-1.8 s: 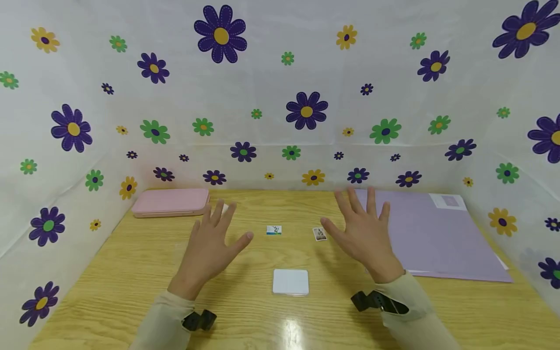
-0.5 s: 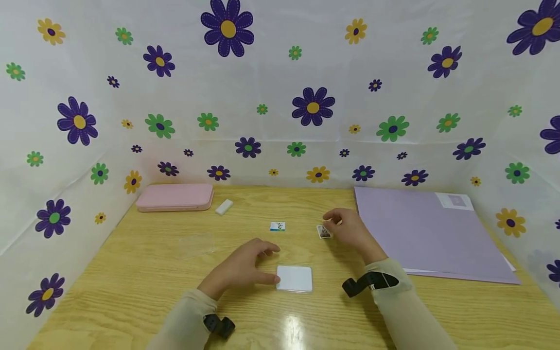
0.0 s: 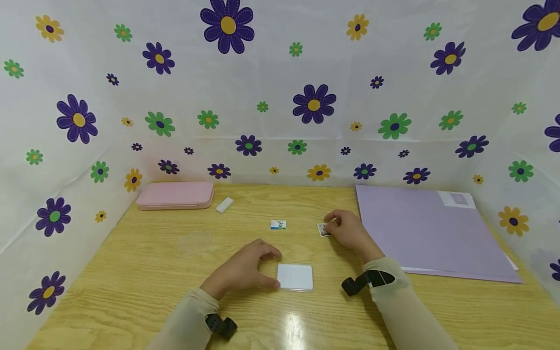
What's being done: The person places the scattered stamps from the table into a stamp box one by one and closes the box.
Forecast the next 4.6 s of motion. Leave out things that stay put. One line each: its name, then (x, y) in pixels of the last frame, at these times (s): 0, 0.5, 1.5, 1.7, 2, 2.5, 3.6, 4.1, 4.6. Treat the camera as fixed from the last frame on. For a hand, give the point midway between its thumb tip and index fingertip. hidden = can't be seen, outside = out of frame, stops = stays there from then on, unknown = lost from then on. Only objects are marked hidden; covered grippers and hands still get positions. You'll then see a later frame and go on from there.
brown picture stamp: (324, 229) (324, 229) (324, 231) (325, 232) (326, 232) (324, 231) (317, 230) (307, 236) (293, 254)
right hand: (326, 221) (326, 223) (327, 226) (329, 226) (330, 225) (329, 223) (321, 222) (311, 228) (297, 243)

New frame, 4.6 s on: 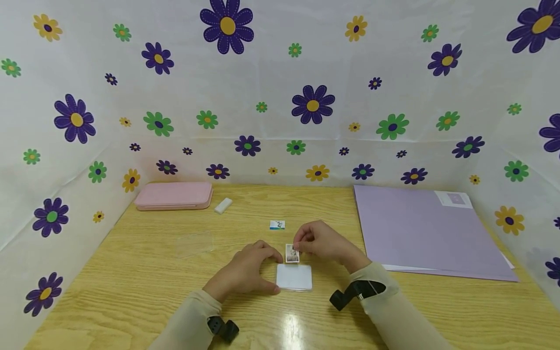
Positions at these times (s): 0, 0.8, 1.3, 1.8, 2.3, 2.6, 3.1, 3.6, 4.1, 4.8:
brown picture stamp: (292, 254) (283, 270) stops
right hand: (297, 243) (288, 261) (288, 263) (289, 264) (288, 264) (289, 264) (289, 257) (285, 242) (283, 229) (283, 219)

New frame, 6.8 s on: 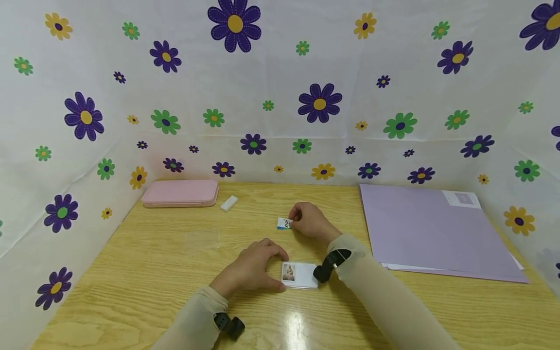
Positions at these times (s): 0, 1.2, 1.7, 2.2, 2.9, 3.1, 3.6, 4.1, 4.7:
white and blue panda stamp: (284, 224) (287, 222) (291, 228) (301, 240) (304, 267) (305, 268) (305, 272) stops
right hand: (292, 220) (296, 220) (299, 224) (309, 236) (310, 261) (311, 262) (312, 265) stops

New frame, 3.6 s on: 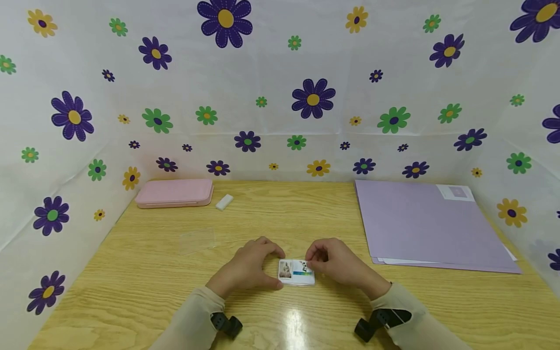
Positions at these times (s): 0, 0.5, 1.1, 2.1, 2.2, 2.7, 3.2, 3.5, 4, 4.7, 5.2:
left hand: (285, 269) (285, 269) (286, 269) (285, 269) (285, 269) (284, 267) (272, 254) (258, 249) (230, 241) (193, 242) (188, 244)
right hand: (308, 261) (308, 263) (309, 264) (310, 261) (310, 261) (310, 259) (293, 248) (276, 242) (253, 232) (226, 233) (219, 232)

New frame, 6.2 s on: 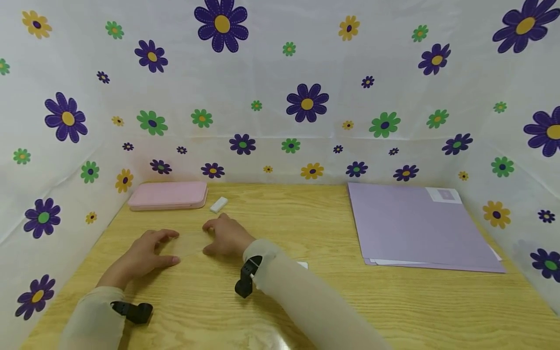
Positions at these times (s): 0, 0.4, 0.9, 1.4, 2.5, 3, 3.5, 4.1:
clear plastic box lid: (190, 243) (192, 241) (199, 236) (220, 230) (279, 247) (290, 262) (291, 268) (291, 271)
left hand: (186, 244) (186, 239) (191, 232) (210, 229) (265, 246) (279, 258) (280, 264) (281, 268)
right hand: (207, 238) (208, 234) (218, 230) (238, 228) (292, 246) (305, 258) (305, 267) (306, 271)

